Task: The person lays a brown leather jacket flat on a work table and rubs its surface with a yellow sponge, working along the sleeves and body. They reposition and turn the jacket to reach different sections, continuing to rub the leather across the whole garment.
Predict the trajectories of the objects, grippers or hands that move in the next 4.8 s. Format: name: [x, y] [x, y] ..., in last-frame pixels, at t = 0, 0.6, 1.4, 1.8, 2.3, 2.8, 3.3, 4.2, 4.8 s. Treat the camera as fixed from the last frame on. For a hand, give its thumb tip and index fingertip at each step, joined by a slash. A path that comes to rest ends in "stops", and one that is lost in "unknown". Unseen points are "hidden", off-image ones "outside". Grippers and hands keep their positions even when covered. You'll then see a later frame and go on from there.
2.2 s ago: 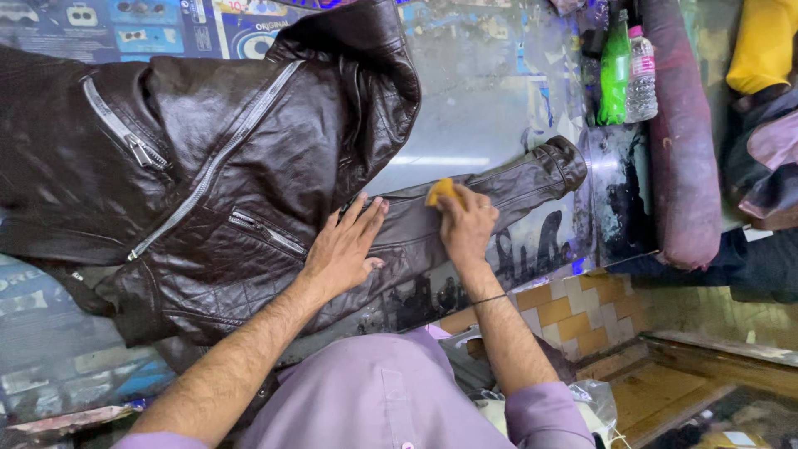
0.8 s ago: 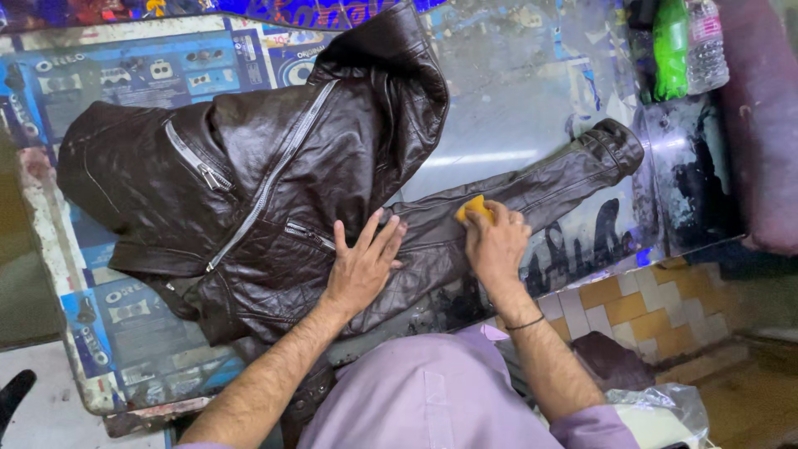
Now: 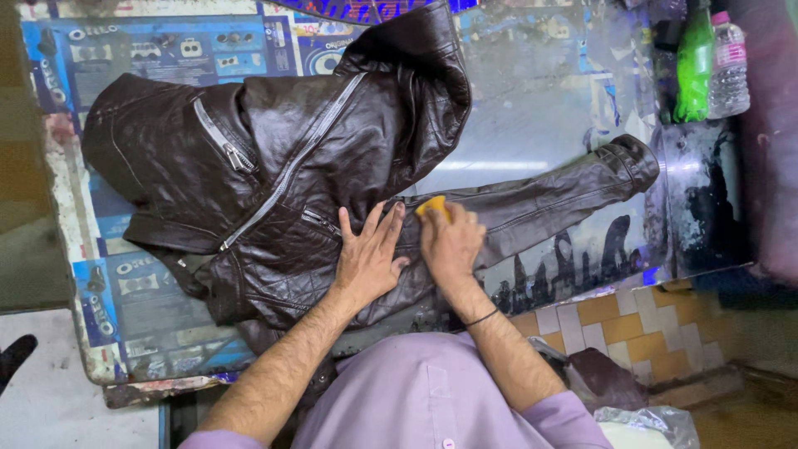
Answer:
yellow sponge: [433, 207] [446, 229] [502, 234] [488, 237] [476, 231] [423, 222] [486, 226] [505, 206] [599, 183]
left hand: [406, 264]/[397, 205] [409, 273]/[400, 220] [412, 274]/[407, 224] [434, 275]/[424, 218] [427, 269]/[416, 222] [416, 269]/[397, 211] [412, 263]/[388, 204] [429, 255]/[395, 191] [509, 228]/[496, 166]
right hand: [428, 221]/[431, 211] [438, 244]/[438, 234] [499, 244]/[500, 236] [484, 254]/[481, 239] [488, 245]/[485, 233] [421, 237]/[408, 219] [483, 244]/[470, 229] [471, 227]/[458, 216] [541, 196]/[536, 184]

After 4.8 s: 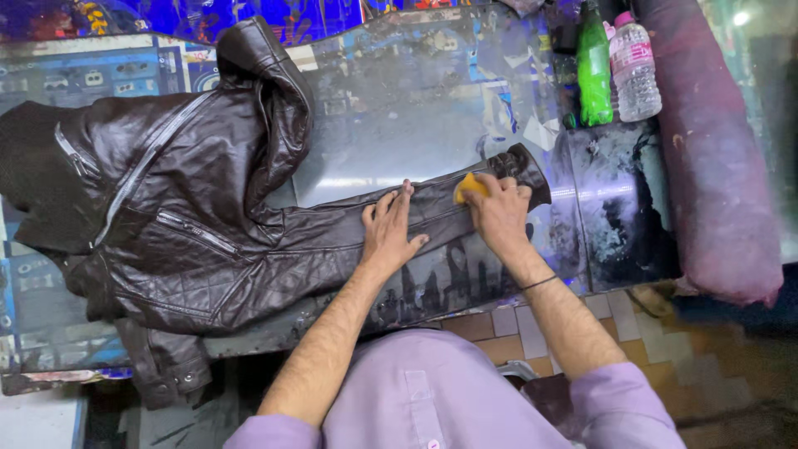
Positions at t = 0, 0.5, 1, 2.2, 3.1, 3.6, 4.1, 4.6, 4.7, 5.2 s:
yellow sponge: [470, 188] [465, 220] [545, 170] [602, 210] [602, 210] [602, 210] [602, 210] [585, 211] [579, 209] [613, 249]
green plastic bottle: [594, 70] [594, 70] [594, 70] [587, 51] [628, 227] [599, 253] [533, 258] [515, 231] [518, 229] [554, 188]
left hand: [431, 239]/[406, 176] [425, 246]/[414, 198] [463, 231]/[448, 185] [422, 289]/[423, 267] [421, 284]/[423, 263] [432, 285]/[435, 262] [530, 288]/[518, 233] [510, 249]/[491, 210] [510, 242]/[491, 203] [544, 205]/[525, 168]
right hand: [465, 206]/[457, 194] [467, 235]/[462, 223] [533, 187]/[535, 175] [559, 85]/[614, 52] [591, 245]/[607, 230] [556, 273]/[575, 256] [500, 281]/[515, 254] [547, 225]/[578, 201] [546, 224]/[570, 201] [575, 258]/[595, 249]

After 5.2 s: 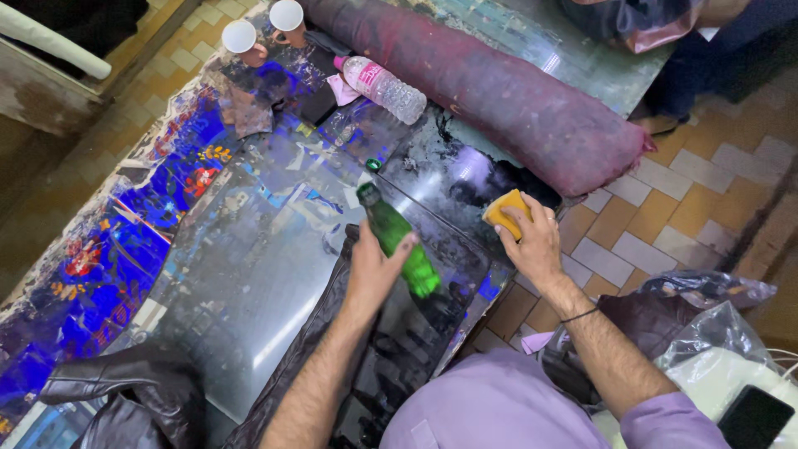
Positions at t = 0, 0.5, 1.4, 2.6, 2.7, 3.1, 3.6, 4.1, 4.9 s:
yellow sponge: [506, 212] [496, 206] [492, 208] stops
green plastic bottle: [397, 239] [385, 171] [389, 182] [387, 180] stops
left hand: [417, 238]/[384, 219] [397, 182]/[374, 142] [399, 192]/[381, 158] [397, 192]/[378, 160] [398, 192]/[378, 159] [397, 193]/[378, 160] stops
right hand: [498, 229]/[505, 210] [488, 226]/[488, 208] [485, 230]/[486, 211] [483, 231]/[483, 213] stops

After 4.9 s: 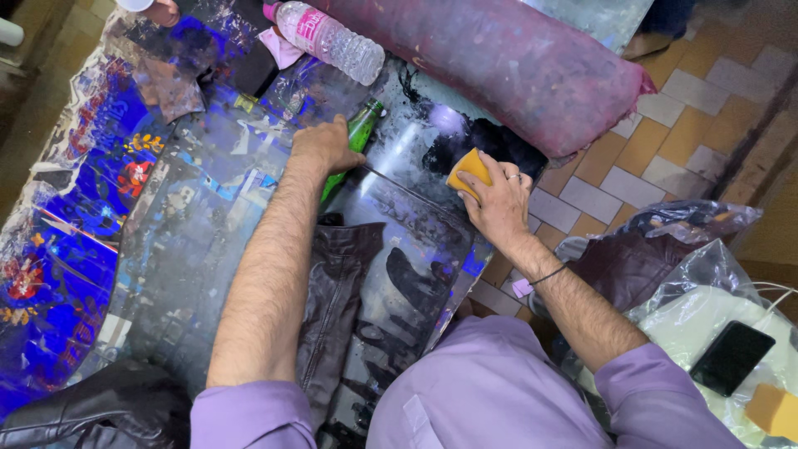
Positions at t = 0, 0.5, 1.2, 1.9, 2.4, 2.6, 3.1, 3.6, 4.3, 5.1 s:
yellow sponge: [469, 172] [469, 172] [434, 111] [496, 189] [516, 185] [499, 176] [464, 153] [490, 167] [461, 153] [472, 141]
green plastic bottle: [349, 147] [351, 149] [348, 155] [281, 64] [309, 74] [313, 75] [296, 80] stops
left hand: [364, 163]/[337, 127] [364, 163]/[338, 129] [362, 164]/[340, 118] [279, 7]/[222, 29] [320, 30]/[253, 49] [326, 38]/[247, 53] [360, 189]/[304, 176] [377, 336]/[351, 321] [381, 322]/[354, 306] [381, 319]/[352, 304]
right hand: [463, 197]/[461, 175] [463, 198]/[460, 176] [435, 93]/[427, 86] [521, 181]/[508, 170] [533, 185]/[532, 166] [511, 183]/[513, 161] [482, 163]/[477, 147] [506, 166]/[503, 152] [498, 134]/[476, 134] [493, 131]/[487, 114]

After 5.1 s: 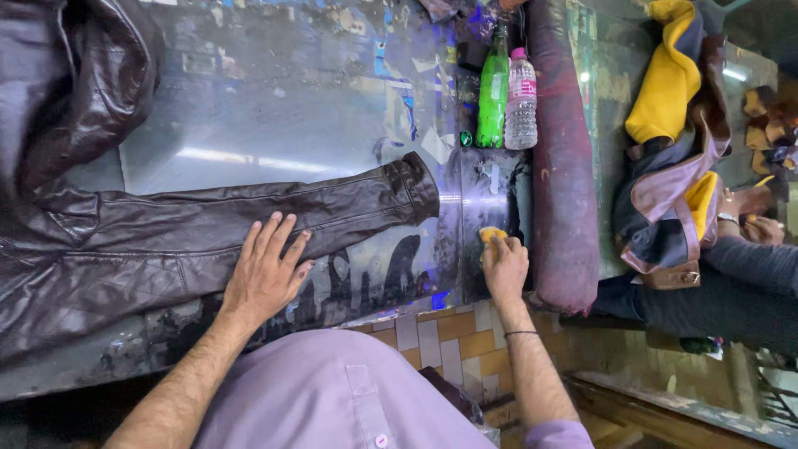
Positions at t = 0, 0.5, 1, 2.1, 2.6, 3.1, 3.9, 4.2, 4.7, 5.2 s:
brown leather jacket: [56, 212] [56, 212] [56, 212] outside outside outside outside outside outside outside
yellow sponge: [493, 237] [490, 275] [481, 266] [481, 274] stops
left hand: [309, 265]/[305, 231] [309, 266]/[306, 233] [288, 253]/[301, 232] [84, 254]/[76, 237] outside [180, 270]/[179, 259] [281, 257]/[297, 218] [332, 253]/[354, 212] [338, 259]/[351, 231] [355, 259]/[379, 217]
right hand: [485, 246]/[492, 234] [490, 278]/[493, 269] [473, 270]/[483, 256] [442, 176]/[440, 178] [447, 209]/[450, 206] [408, 169]/[416, 164] [430, 190]/[434, 186] [416, 194]/[441, 171] [408, 214]/[456, 188] [407, 217]/[457, 202]

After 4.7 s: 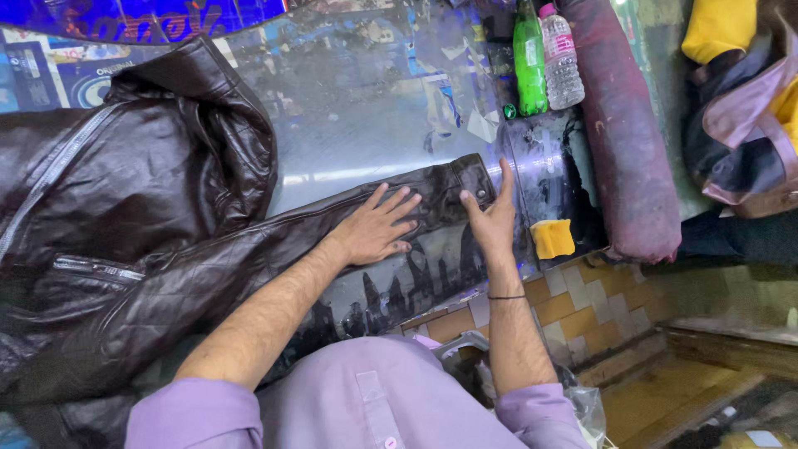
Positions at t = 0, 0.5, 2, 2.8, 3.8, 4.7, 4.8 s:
brown leather jacket: [112, 218] [119, 217] [132, 209] [137, 223] stops
yellow sponge: [552, 238] [552, 238] [552, 238] [552, 238] [537, 230] [359, 221] [434, 188]
left hand: [410, 251]/[415, 223] [426, 248]/[440, 205] [351, 250]/[345, 207] [358, 260]/[351, 212] [358, 250]/[360, 214] [354, 262]/[341, 202] [355, 261]/[340, 201]
right hand: [466, 196]/[508, 161] [465, 200]/[512, 174] [431, 220]/[431, 179] [517, 235]/[548, 215] [530, 223]/[542, 212] [385, 222]/[379, 208] [407, 210]/[408, 194]

